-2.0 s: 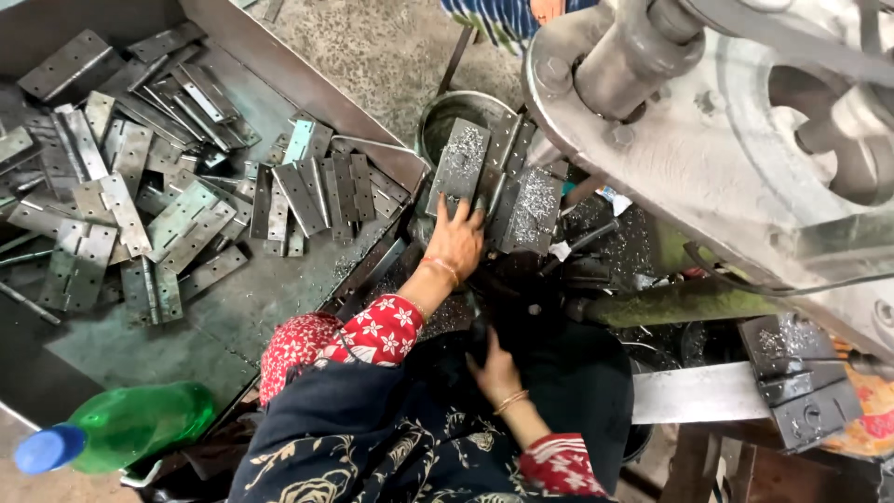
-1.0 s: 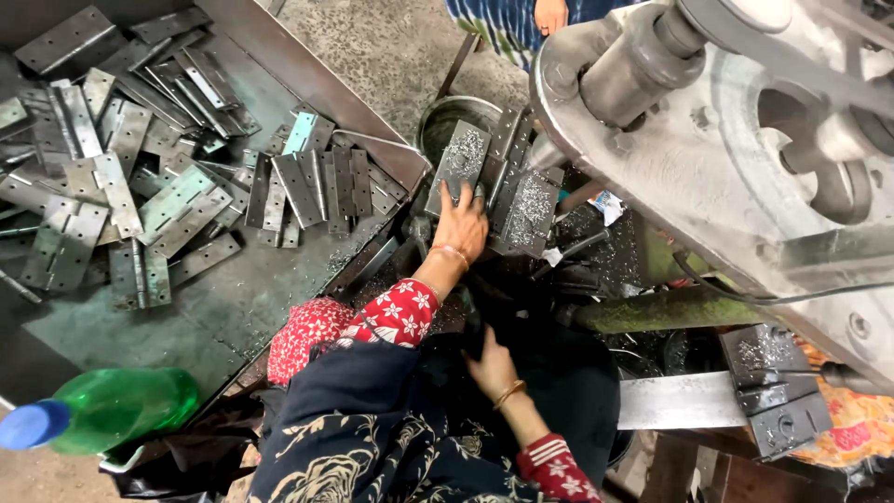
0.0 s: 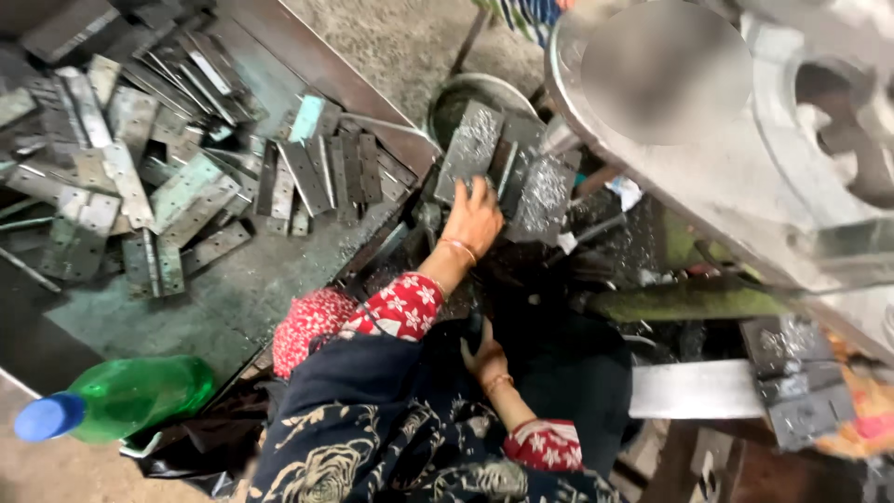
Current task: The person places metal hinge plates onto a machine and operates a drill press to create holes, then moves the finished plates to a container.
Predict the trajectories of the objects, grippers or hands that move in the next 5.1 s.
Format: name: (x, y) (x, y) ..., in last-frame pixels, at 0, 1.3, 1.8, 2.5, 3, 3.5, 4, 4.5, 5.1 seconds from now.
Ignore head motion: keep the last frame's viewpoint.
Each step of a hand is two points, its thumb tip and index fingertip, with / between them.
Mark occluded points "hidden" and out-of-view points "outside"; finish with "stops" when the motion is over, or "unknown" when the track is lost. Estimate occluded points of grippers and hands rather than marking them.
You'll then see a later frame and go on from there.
steel butt hinge: (507, 170) (518, 151) (513, 159) (503, 211) (520, 224) (492, 197) (502, 191) (505, 185) (501, 173)
black-handled drill press lever: (474, 330) (469, 335) (482, 327) (489, 328) (504, 342) (504, 342) (488, 322) (474, 331) (475, 329)
left hand: (490, 221)/(487, 208) (494, 195)/(495, 178) (492, 211)/(485, 198) (487, 253)/(492, 236) (496, 203)/(498, 195) (474, 248)/(481, 219) (477, 231)/(494, 213) (487, 236)/(489, 213) (486, 211)/(482, 202)
right hand: (463, 340)/(485, 315) (457, 347)/(481, 323) (476, 348)/(496, 314) (480, 345)/(502, 312) (552, 249)/(558, 234) (494, 255)/(500, 222) (477, 339)/(502, 301) (463, 341)/(488, 313) (464, 341)/(489, 312)

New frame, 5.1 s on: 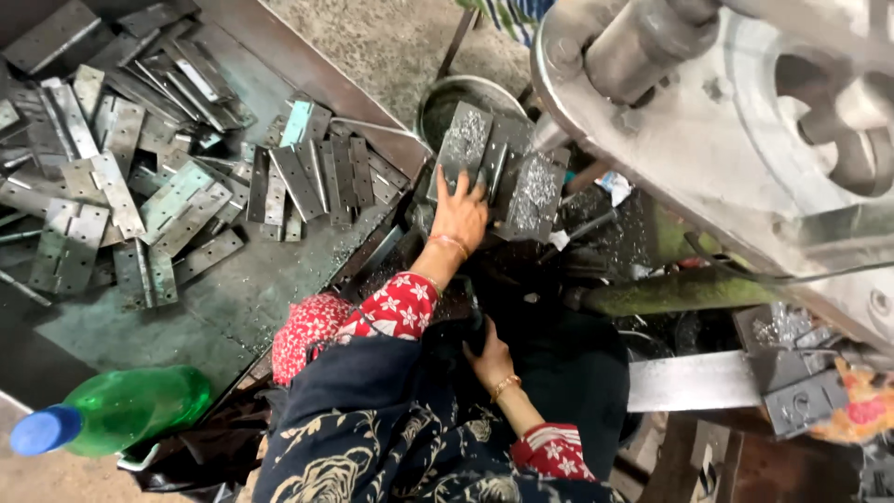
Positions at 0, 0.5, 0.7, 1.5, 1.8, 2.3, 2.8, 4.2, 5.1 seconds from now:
steel butt hinge: (497, 173) (504, 171) (502, 168) (516, 160) (510, 149) stops
steel butt hinge: (298, 182) (298, 182) (298, 182) (298, 182) (298, 182) (298, 182) (292, 169) (474, 231) (499, 221)
black-handled drill press lever: (475, 330) (474, 331) (475, 330) (485, 331) (467, 340) (492, 322) (489, 320) (499, 337) hidden
left hand: (483, 212)/(479, 203) (484, 213)/(482, 203) (484, 211)/(480, 203) (496, 218)/(495, 204) (489, 201)/(486, 185) (415, 159)/(414, 151) (323, 190)/(281, 181) (448, 227)/(438, 165) (487, 228)/(487, 187)
right hand: (464, 342)/(488, 313) (463, 342)/(487, 316) (464, 343)/(486, 311) (476, 344)/(498, 312) (457, 352)/(482, 322) (484, 341)/(503, 309) (482, 337)/(501, 301) (496, 295)/(526, 252) (508, 262)/(495, 254)

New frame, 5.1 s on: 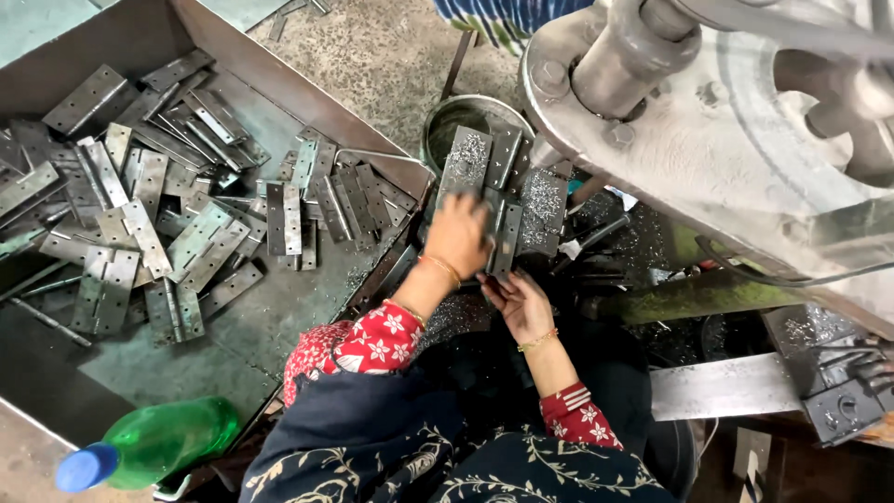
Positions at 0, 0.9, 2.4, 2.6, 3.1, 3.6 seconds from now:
steel butt hinge: (499, 235) (495, 207) (504, 171) (497, 167) (504, 165) (503, 216)
left hand: (489, 241)/(486, 202) (483, 246)/(482, 232) (495, 220)/(492, 202) (485, 212)/(482, 195) (487, 211)/(484, 198) (478, 269)/(472, 257)
right hand: (514, 273)/(501, 266) (474, 360)/(495, 331) (478, 358)/(500, 327) (487, 362)/(504, 329) (464, 368)/(485, 338) (489, 370)/(509, 328)

